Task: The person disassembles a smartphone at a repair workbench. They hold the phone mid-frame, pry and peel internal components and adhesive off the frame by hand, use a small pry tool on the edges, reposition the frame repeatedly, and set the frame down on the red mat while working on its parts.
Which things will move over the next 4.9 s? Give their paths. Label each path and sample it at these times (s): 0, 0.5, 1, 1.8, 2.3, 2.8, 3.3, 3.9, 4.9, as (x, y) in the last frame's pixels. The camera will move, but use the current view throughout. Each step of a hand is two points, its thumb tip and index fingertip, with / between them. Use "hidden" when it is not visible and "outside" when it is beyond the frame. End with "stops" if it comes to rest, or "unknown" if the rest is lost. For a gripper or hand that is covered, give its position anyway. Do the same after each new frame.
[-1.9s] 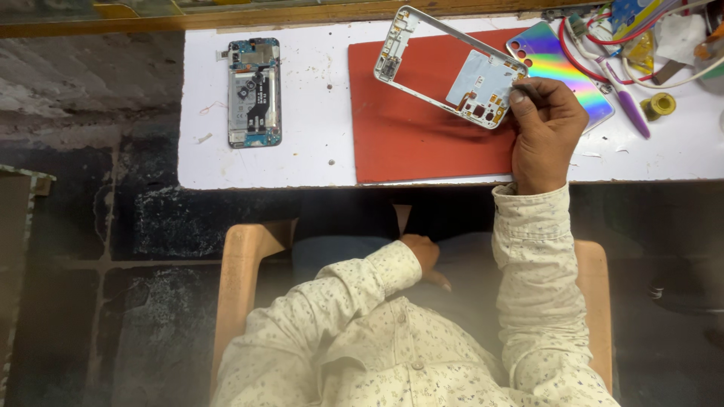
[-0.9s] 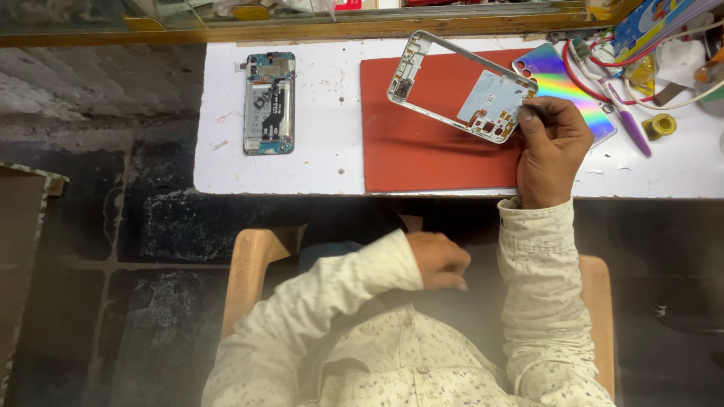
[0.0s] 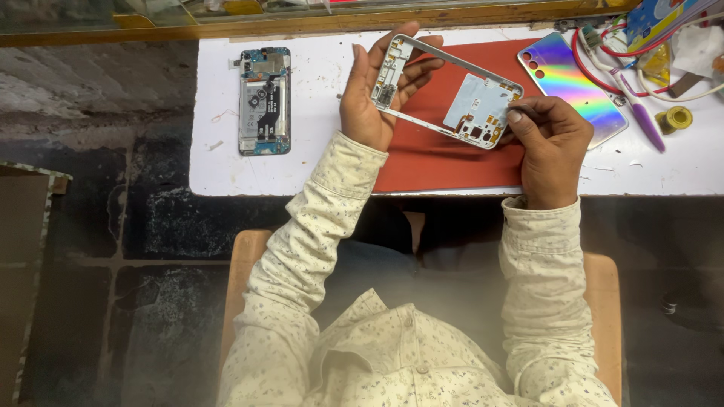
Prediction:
silver phone mid-frame: (447, 92) (436, 92) (432, 83) (444, 84) (458, 75) (473, 100) (451, 86) (448, 82) (609, 52)
small thin metal pry blade: (515, 106) (525, 101) (529, 97) (518, 98) (547, 90) (550, 89) (543, 93) (529, 102) (609, 90)
left hand: (354, 48)/(414, 27) (337, 53)/(406, 33) (367, 55)/(394, 23) (388, 54)/(399, 33) (418, 92)/(430, 59) (438, 123)/(458, 103) (391, 80)/(403, 57) (378, 73)/(392, 47) (516, 157)/(514, 103)
right hand: (513, 112)/(516, 107) (525, 104)/(524, 100) (530, 101)/(525, 96) (521, 99)/(514, 93) (550, 94)/(545, 87) (553, 94)/(549, 88) (545, 97)/(543, 91) (533, 104)/(529, 100) (611, 97)/(612, 91)

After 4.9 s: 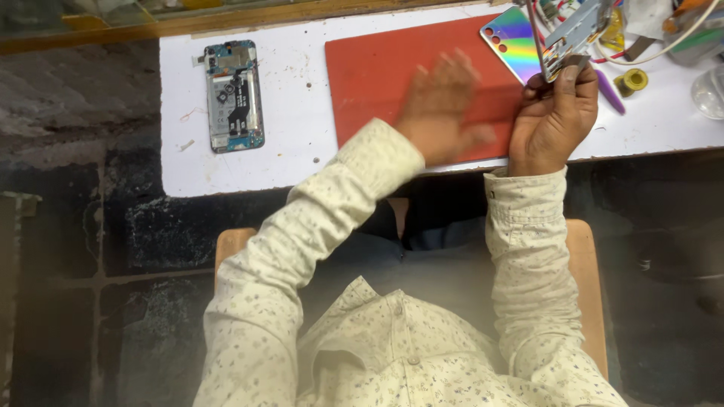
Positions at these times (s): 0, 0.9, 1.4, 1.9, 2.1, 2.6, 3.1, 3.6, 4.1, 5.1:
silver phone mid-frame: (569, 25) (539, 62) (532, 78) (547, 80) (560, 77) (564, 10) (533, 20) (533, 25) (523, 18) (583, 20)
red work mat: (421, 95) (421, 95) (421, 95) (421, 95) (421, 95) (425, 99) (449, 79) (393, 42) (404, 185) (386, 118)
small thin metal pry blade: (572, 62) (577, 111) (573, 122) (585, 122) (592, 119) (593, 54) (576, 58) (570, 57) (566, 57) (597, 65)
left hand: (491, 135)/(484, 83) (384, 187)/(378, 120) (482, 204)/(488, 179) (477, 195)/(463, 124) (458, 331)/(474, 314) (384, 125)/(321, 95) (394, 64)/(392, 49) (258, 224)/(265, 225) (370, 214)/(373, 202) (299, 102)/(292, 98)
right hand: (574, 68)/(575, 63) (578, 116)/(579, 110) (571, 127)/(575, 122) (586, 125)/(587, 122) (592, 123)/(590, 120) (596, 56)/(593, 53) (578, 62)/(579, 55) (572, 62)/(571, 54) (567, 61)/(564, 55) (597, 73)/(598, 63)

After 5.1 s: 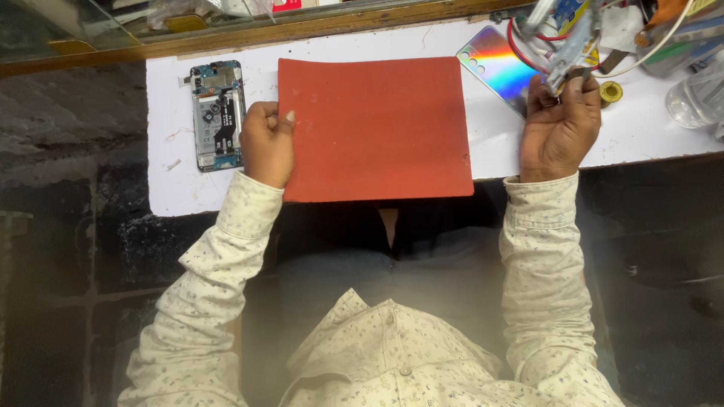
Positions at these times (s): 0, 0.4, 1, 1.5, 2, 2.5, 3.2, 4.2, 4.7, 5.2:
silver phone mid-frame: (562, 32) (568, 58) (551, 60) (420, 89) (391, 59) (426, 79) (398, 86) (404, 84) (404, 83) (401, 71)
red work mat: (374, 130) (376, 129) (400, 99) stops
small thin metal pry blade: (578, 75) (573, 103) (576, 100) (484, 89) (484, 87) (462, 70) (446, 47) (412, 16) (405, 23) (368, 61)
left hand: (288, 116)/(282, 112) (378, 195)/(342, 107) (416, 173)/(389, 86) (350, 102)/(336, 102) (389, 122)/(383, 86) (404, 126)/(380, 65) (327, 13)/outside (328, 31)/outside (335, 32)/outside (333, 29)/outside
right hand: (579, 82)/(579, 73) (573, 110)/(574, 101) (577, 105)/(579, 97) (485, 94)/(484, 85) (486, 95)/(480, 88) (468, 77)/(458, 75) (450, 53)/(443, 50) (412, 22)/(412, 9) (407, 28)/(404, 16) (372, 68)/(370, 57)

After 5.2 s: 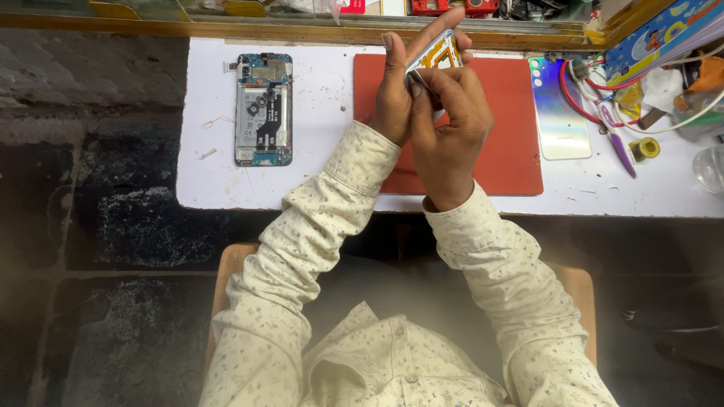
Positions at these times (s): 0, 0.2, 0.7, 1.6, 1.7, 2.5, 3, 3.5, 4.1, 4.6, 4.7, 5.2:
small thin metal pry blade: (416, 77) (416, 76) (415, 84) (419, 104) (419, 105) (421, 111) (425, 122) (425, 122) (426, 126) (427, 127) (423, 120) (430, 143)
left hand: (382, 38)/(457, 13) (379, 32)/(458, 15) (378, 29)/(456, 15) (375, 24)/(454, 19) (374, 23)/(455, 25) (374, 25)/(453, 34) (375, 25)/(451, 33) (374, 27)/(450, 32) (374, 26)/(450, 32) (375, 26)/(449, 29) (374, 27)/(447, 31) (375, 24)/(442, 28)
right hand: (417, 85)/(419, 73) (415, 79)/(420, 70) (426, 83)/(418, 75) (423, 104)/(420, 97) (426, 104)/(422, 100) (429, 109)/(423, 105) (433, 122)/(426, 116) (437, 122)/(428, 117) (437, 122)/(428, 121) (438, 123)/(430, 121) (436, 117)/(427, 115) (449, 139)/(435, 135)

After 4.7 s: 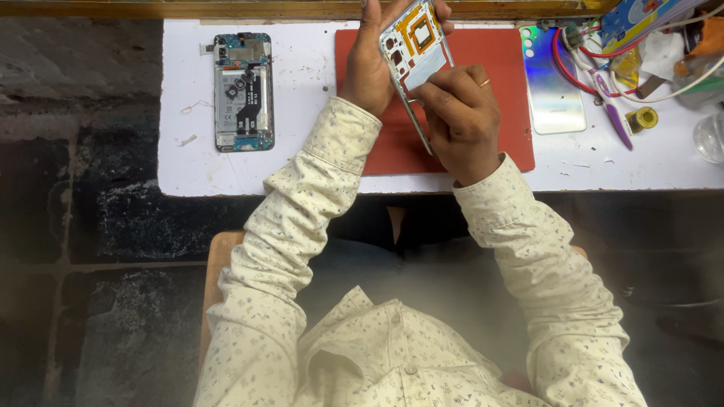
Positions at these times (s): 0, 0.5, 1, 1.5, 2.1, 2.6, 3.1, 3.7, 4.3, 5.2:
silver phone mid-frame: (425, 76) (424, 76) (424, 77) (422, 78) (424, 82) (415, 88) (436, 47) (435, 47) (424, 47) (424, 68)
small thin metal pry blade: (413, 99) (421, 123) (427, 134) (424, 130) (437, 159) (448, 113) (467, 86) (424, 86) (425, 101) (440, 30)
left hand: (358, 2)/(436, 3) outside/(430, 0) outside/(431, 5) outside/(427, 8) (368, 3)/(428, 16) outside (333, 26)/outside (368, 55)/outside (382, 47)/outside (365, 61)/(428, 10)
right hand: (426, 96)/(416, 94) (441, 118)/(426, 114) (443, 132)/(431, 124) (440, 129)/(430, 124) (452, 157)/(437, 149) (453, 120)/(446, 115) (462, 92)/(463, 84) (421, 93)/(418, 88) (423, 112)/(417, 102) (434, 41)/(440, 22)

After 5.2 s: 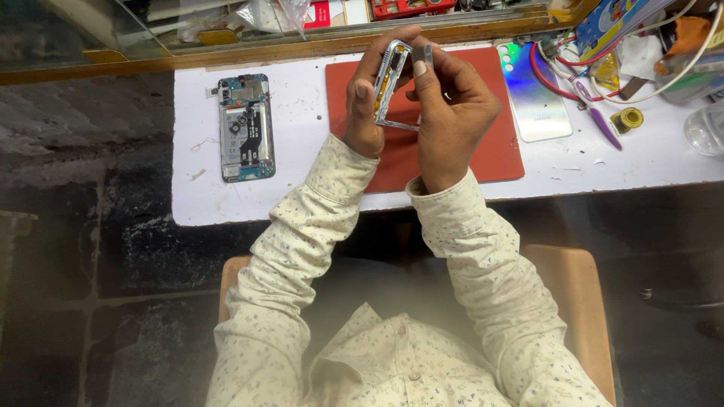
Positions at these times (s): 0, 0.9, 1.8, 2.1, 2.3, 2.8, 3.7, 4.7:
silver phone mid-frame: (412, 90) (406, 83) (405, 79) (410, 81) (411, 82) (412, 82) (414, 89) (431, 100)
small thin metal pry blade: (424, 54) (392, 72) (386, 103) (386, 98) (388, 95) (392, 84) (396, 85) (485, 69)
left hand: (354, 90)/(411, 38) (336, 83)/(417, 29) (328, 69)/(411, 24) (325, 70)/(410, 27) (326, 69)/(410, 28) (327, 62)/(411, 25) (331, 55)/(413, 29) (390, 51)/(408, 33)
right hand: (420, 65)/(424, 47) (398, 79)/(398, 65) (388, 94)/(388, 93) (386, 91)/(387, 91) (388, 91)/(391, 93) (397, 79)/(397, 81) (402, 80)/(399, 85) (484, 69)/(487, 68)

